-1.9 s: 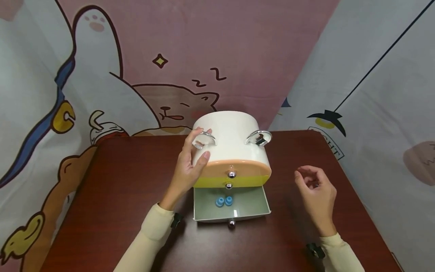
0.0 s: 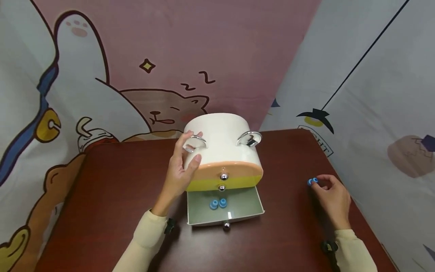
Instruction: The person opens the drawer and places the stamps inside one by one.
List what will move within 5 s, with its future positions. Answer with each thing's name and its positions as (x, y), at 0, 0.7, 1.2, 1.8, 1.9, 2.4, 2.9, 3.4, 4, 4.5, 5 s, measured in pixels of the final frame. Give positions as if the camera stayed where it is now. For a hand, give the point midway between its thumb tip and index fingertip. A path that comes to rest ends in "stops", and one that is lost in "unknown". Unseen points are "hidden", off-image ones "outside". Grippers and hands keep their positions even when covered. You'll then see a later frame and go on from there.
small blue stamp: (313, 181) (312, 183) (310, 184) (299, 182) (297, 182) (283, 186) (267, 191) (252, 196) (237, 200) (229, 201) (228, 202)
right hand: (321, 181) (320, 183) (319, 183) (308, 182) (306, 183) (294, 186) (277, 192) (261, 198) (244, 201) (237, 202) (236, 202)

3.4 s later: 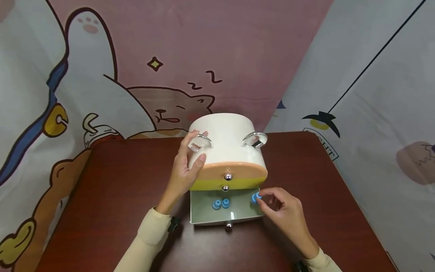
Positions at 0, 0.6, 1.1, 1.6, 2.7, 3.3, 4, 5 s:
small blue stamp: (256, 197) (241, 201) (233, 202) stops
pale green drawer with silver knob: (228, 208) (228, 208) (228, 208) (228, 208) (228, 208) (227, 207) (226, 204) (225, 198)
right hand: (264, 199) (248, 202) (240, 203) (239, 203) (246, 210) (235, 228) (232, 221) (230, 212)

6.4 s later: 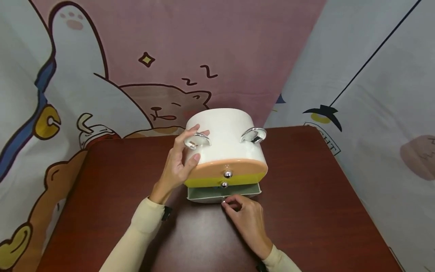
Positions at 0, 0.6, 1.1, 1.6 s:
left hand: (202, 143) (202, 141) (203, 132) (202, 130)
right hand: (229, 204) (230, 202) (229, 202) (228, 194)

